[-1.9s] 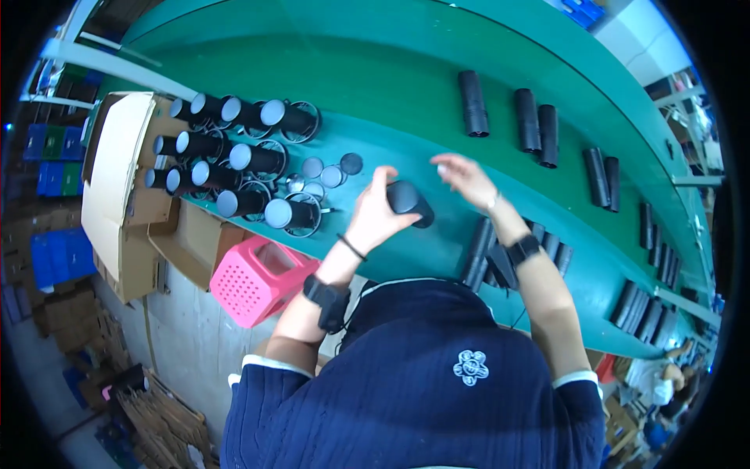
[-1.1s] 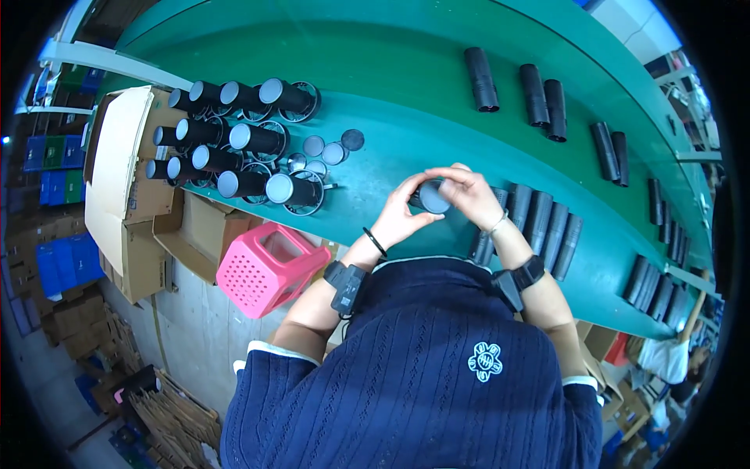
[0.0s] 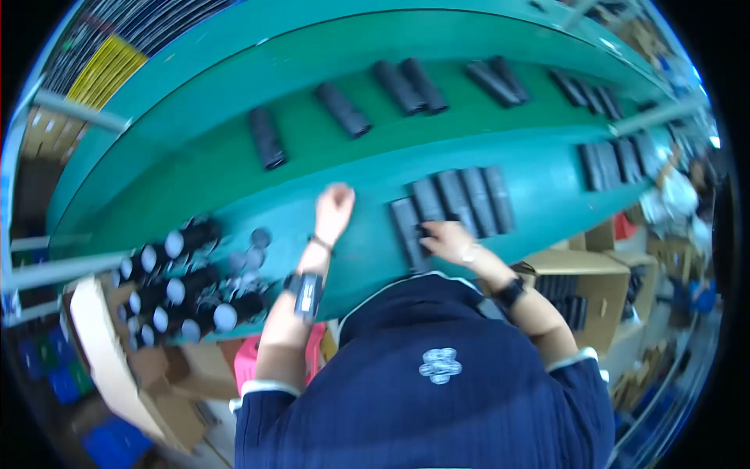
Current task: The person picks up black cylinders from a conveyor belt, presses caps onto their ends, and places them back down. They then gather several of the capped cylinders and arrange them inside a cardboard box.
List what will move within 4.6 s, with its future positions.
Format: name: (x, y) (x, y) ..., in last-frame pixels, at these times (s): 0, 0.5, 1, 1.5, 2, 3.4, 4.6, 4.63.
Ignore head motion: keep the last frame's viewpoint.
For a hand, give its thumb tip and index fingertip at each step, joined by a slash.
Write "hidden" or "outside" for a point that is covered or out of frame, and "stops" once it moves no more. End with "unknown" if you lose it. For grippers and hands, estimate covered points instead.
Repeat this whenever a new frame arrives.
black cylinder: (409, 232) (391, 239) (377, 260) (367, 250) (219, 154) (244, 154) stops
black cylinder: (430, 205) (430, 205) (430, 205) (430, 205) (430, 205) (427, 267) (193, 175) (205, 158)
left hand: (356, 192)/(347, 186) (395, 253)/(383, 216) (390, 266)/(373, 235) (386, 250)/(365, 219) (247, 157)/(211, 161) (428, 276)/(425, 237) (236, 162)/(213, 166) (234, 157)/(211, 160)
right hand: (428, 241)/(427, 226) (399, 258)/(391, 219) (383, 233)/(375, 227) (379, 221)/(366, 222) (461, 253)/(452, 246) (424, 250)/(418, 237) (469, 247)/(461, 240) (474, 247)/(467, 241)

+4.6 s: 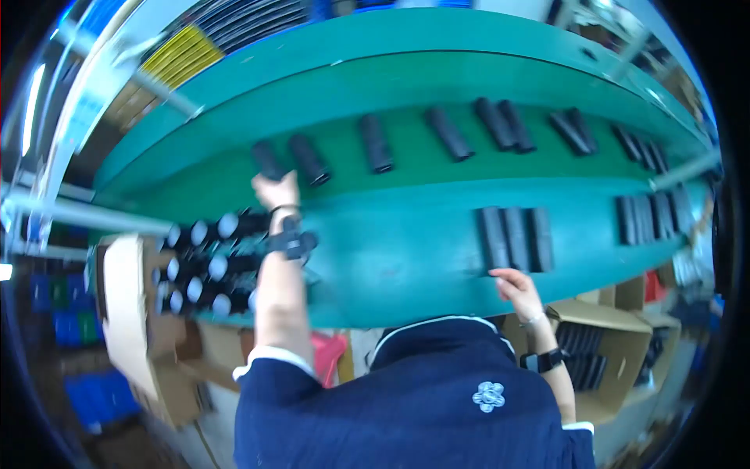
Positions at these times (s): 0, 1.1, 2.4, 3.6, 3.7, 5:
black cylinder: (309, 159) (316, 151) (364, 154) stops
black cylinder: (270, 163) (343, 160) stops
black cylinder: (493, 239) (493, 239) (460, 266) (557, 218) (557, 219) (568, 232)
left hand: (289, 171)/(268, 171) (324, 173)/(301, 149) (460, 286)/(456, 246) (373, 272)/(373, 271) (376, 274)/(376, 272) (335, 255)/(394, 251)
right hand: (495, 281)/(489, 274) (506, 292)/(503, 284) (446, 271)/(448, 248) (548, 237)/(565, 219) (547, 236)/(565, 217) (409, 234)/(414, 222)

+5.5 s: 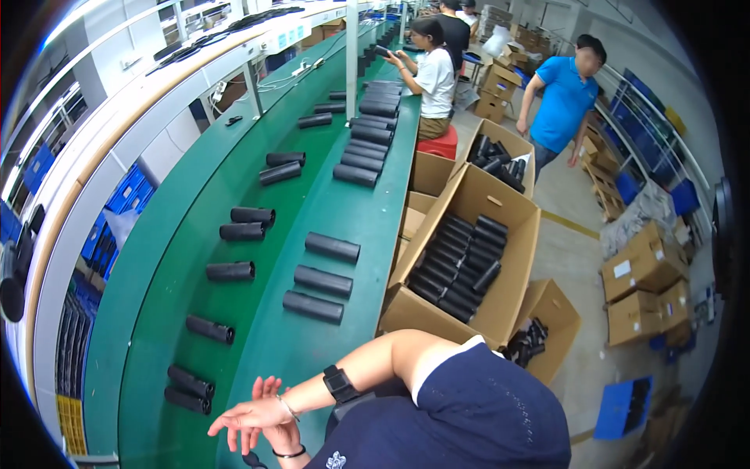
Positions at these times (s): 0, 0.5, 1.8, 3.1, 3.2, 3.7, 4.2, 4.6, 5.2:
black cylinder: (313, 307) (313, 307) (312, 306) (326, 352) (332, 355) (370, 342) (389, 290) (390, 290) (411, 291)
left hand: (247, 429)/(248, 397) (305, 401)/(291, 392) (273, 379)/(285, 389) (352, 360)/(329, 338) (352, 363)/(330, 341) (350, 332)/(369, 324) (360, 281)/(369, 279) (381, 277)/(368, 269) (422, 302)/(403, 275)
right hand: (235, 415)/(214, 413) (254, 382)/(237, 406) (342, 329)/(340, 311) (355, 306)/(355, 314) (355, 315)/(353, 322) (380, 293)/(374, 306) (418, 287)/(399, 300) (415, 285)/(401, 304) (414, 285)/(404, 273)

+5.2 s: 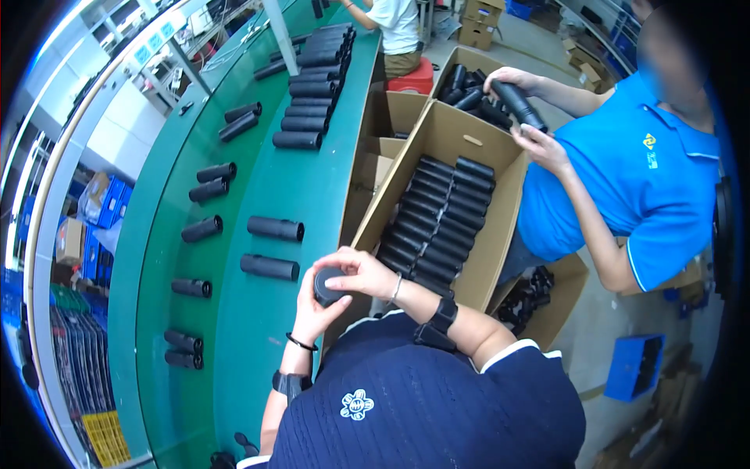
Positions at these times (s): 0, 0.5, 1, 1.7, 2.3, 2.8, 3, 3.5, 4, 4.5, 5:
black cylinder: (330, 285) (339, 281) (331, 276) (328, 263) (336, 261) (330, 264) (330, 264) (329, 265) (335, 259) (361, 230) (428, 211)
left hand: (347, 296)/(325, 264) (352, 289)/(338, 263) (314, 269)/(320, 254) (281, 249)/(305, 242) (281, 250)/(314, 241) (299, 256)/(315, 249) (298, 255)/(314, 250) (300, 251)/(312, 257) (311, 241)/(314, 248) (347, 208)/(349, 211) (373, 215)/(376, 219)
right hand: (330, 280)/(320, 265) (340, 268)/(328, 264) (353, 252)/(337, 258) (384, 255)/(373, 256) (378, 281)/(374, 255) (373, 285)/(375, 250) (371, 287)/(372, 250) (369, 278)/(367, 251) (378, 266)/(372, 253) (395, 255)/(398, 236) (447, 237)/(456, 224)

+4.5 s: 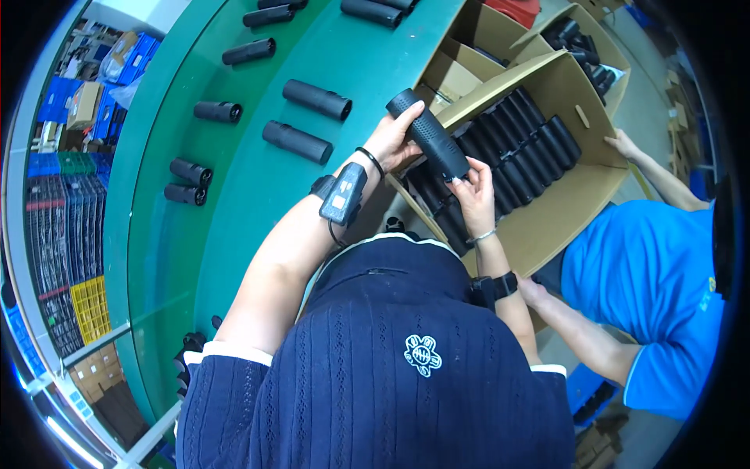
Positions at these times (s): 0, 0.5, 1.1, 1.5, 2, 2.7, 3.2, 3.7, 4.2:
black cylinder: (318, 100) (318, 100) (318, 100) (318, 100) (318, 100) (396, 103) (510, 193) (507, 173) (467, 182)
black cylinder: (428, 135) (502, 144) (545, 207) (497, 253) hidden hidden hidden hidden hidden
black cylinder: (298, 142) (298, 142) (298, 142) (298, 142) (315, 133) (328, 156) (420, 152) (486, 168) (459, 179)
left hand: (421, 104)/(418, 108) (444, 122)/(443, 127) (365, 142)/(373, 147) (354, 155)/(355, 157) (337, 127)/(322, 143) (329, 170)/(337, 169) (412, 171)/(417, 167) (480, 186)/(479, 175) (454, 190)/(461, 197)
right hand: (456, 179)/(466, 158) (512, 183)/(525, 173) (554, 233)/(556, 231) (509, 238)/(505, 246) (555, 168)/(551, 168) (416, 132)/(406, 132) (496, 222)/(488, 214) (489, 213)/(497, 184) (456, 227)/(465, 193)

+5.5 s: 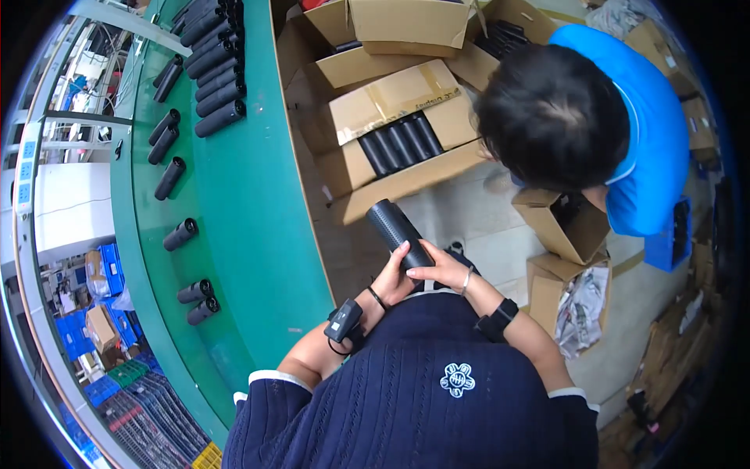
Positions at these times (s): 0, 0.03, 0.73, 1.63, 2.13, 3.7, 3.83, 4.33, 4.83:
black cylinder: (405, 233) (406, 234) (465, 257) (462, 246) (466, 237) (419, 237) (408, 235) (394, 229) (398, 229)
black cylinder: (395, 238) (396, 239) (471, 276) (459, 271) (473, 259) (409, 253) (395, 250) (373, 239) (378, 246)
left hand: (404, 242)/(424, 245) (405, 243)/(425, 246) (478, 268)/(487, 274) (473, 263)/(480, 260) (478, 256)/(486, 253) (422, 250)/(434, 251) (408, 247)/(420, 246) (386, 242)/(393, 234) (392, 249)/(393, 236)
right hand: (411, 274)/(408, 246) (412, 275)/(409, 246) (482, 301)/(474, 275) (478, 297)/(469, 266) (487, 293)/(476, 257) (435, 280)/(425, 254) (422, 274)/(412, 250) (403, 266)/(394, 243) (412, 274)/(399, 243)

